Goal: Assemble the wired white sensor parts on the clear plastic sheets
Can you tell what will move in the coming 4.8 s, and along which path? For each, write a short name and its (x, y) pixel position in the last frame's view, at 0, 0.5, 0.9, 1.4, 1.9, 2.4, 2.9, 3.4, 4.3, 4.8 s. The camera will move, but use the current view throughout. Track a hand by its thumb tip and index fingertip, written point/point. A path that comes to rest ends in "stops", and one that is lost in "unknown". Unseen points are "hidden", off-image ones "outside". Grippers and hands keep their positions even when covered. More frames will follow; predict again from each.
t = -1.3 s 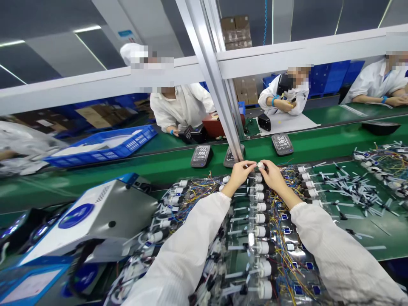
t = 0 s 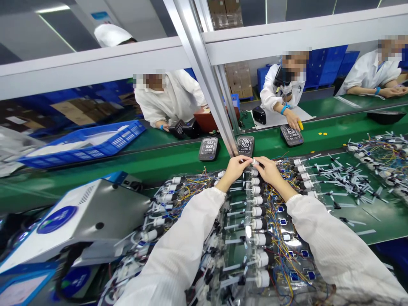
white cylindrical sensor with wires and tube: hidden hidden hidden hidden hidden hidden hidden hidden (260, 279) (270, 280)
left hand: (252, 161)/(253, 161) (252, 159)/(252, 160) (252, 161)/(252, 162) (252, 161)/(253, 161) (251, 162)/(251, 160) (252, 164)/(252, 163) (250, 163)/(251, 160) (252, 166)/(256, 163) outside/(241, 280) (262, 291)/(260, 285)
right hand: (254, 165)/(251, 160) (255, 162)/(253, 157) (254, 164)/(252, 158) (254, 165)/(251, 159) (254, 166)/(250, 160) (253, 168)/(249, 163) (254, 166)/(250, 160) (255, 167)/(252, 165) outside (304, 295)/(301, 296)

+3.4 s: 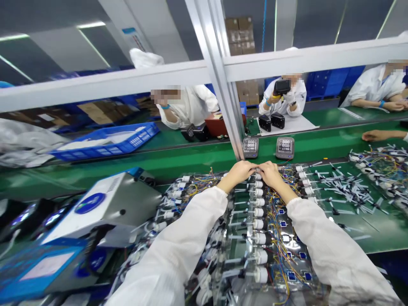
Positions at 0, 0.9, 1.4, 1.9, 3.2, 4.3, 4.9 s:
white cylindrical sensor with wires and tube: hidden (259, 273) (269, 274) outside outside (198, 294) (204, 296)
left hand: (256, 169)/(260, 166) (253, 302)/(241, 273) (260, 282)/(259, 278) outside unknown
right hand: (259, 170)/(256, 168) outside (300, 292)/(298, 294) outside (295, 271)/(288, 268) (303, 283)/(304, 290) (295, 284)/(296, 287)

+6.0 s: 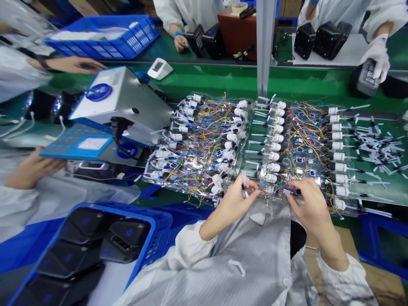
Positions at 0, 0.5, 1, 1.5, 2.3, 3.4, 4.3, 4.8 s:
white cylindrical sensor with wires and tube: (249, 191) (247, 194) (249, 194) (246, 197) (247, 203) (246, 200) (248, 204) (249, 210)
left hand: (258, 190)/(250, 190) (257, 191)/(245, 190) (260, 195)/(250, 192) (259, 197)/(246, 192) (260, 200)/(245, 199) (262, 196)/(246, 194) (264, 202)/(248, 198) (260, 199)/(245, 197)
right hand: (289, 193)/(287, 185) (290, 191)/(287, 183) (292, 191)/(300, 187) (271, 227)/(267, 221) (268, 211)/(263, 209) (278, 212)/(277, 209) (288, 215)/(290, 209) (277, 216)/(273, 214)

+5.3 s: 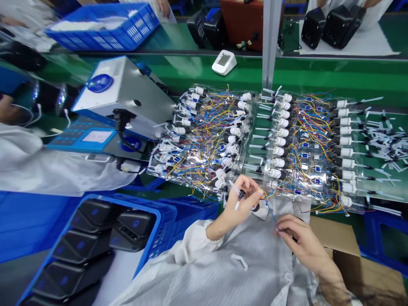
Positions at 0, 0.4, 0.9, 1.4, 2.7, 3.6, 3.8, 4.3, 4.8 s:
white cylindrical sensor with wires and tube: (253, 204) (251, 204) (251, 203) (253, 211) (261, 211) (259, 211) (261, 212) (260, 211) (258, 207)
left hand: (262, 191)/(248, 190) (263, 195)/(250, 194) (261, 195)/(251, 192) (263, 201)/(255, 193) (265, 205)/(265, 201) (265, 208)/(265, 203) (265, 208)/(265, 203) (267, 206)/(265, 203) (269, 208)/(267, 202)
right hand: (280, 232)/(276, 234) (283, 222)/(281, 223) (271, 206)/(264, 206) (271, 212)/(265, 205) (317, 215)/(328, 216) (285, 211)/(289, 209) (280, 213)/(280, 210) (273, 207)/(274, 204) (273, 209)/(272, 208)

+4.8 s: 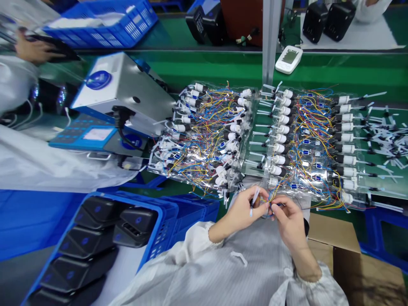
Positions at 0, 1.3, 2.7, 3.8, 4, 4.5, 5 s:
left hand: (270, 205)/(268, 199) (276, 207)/(269, 199) (275, 204)/(268, 198) (276, 207)/(269, 199) (276, 220)/(270, 197) (272, 216)/(269, 195) (267, 211)/(270, 206)
right hand: (273, 206)/(272, 205) (285, 213)/(285, 206) (280, 218)/(285, 210) unknown

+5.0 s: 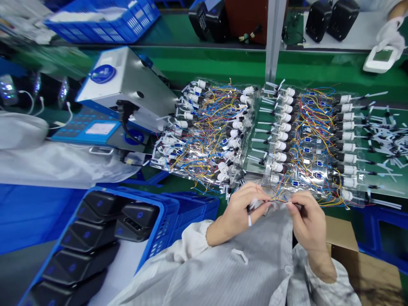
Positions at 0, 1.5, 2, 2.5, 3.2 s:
white cylindrical sensor with wires and tube: (258, 204) (327, 75) (330, 114) (312, 117) (293, 118)

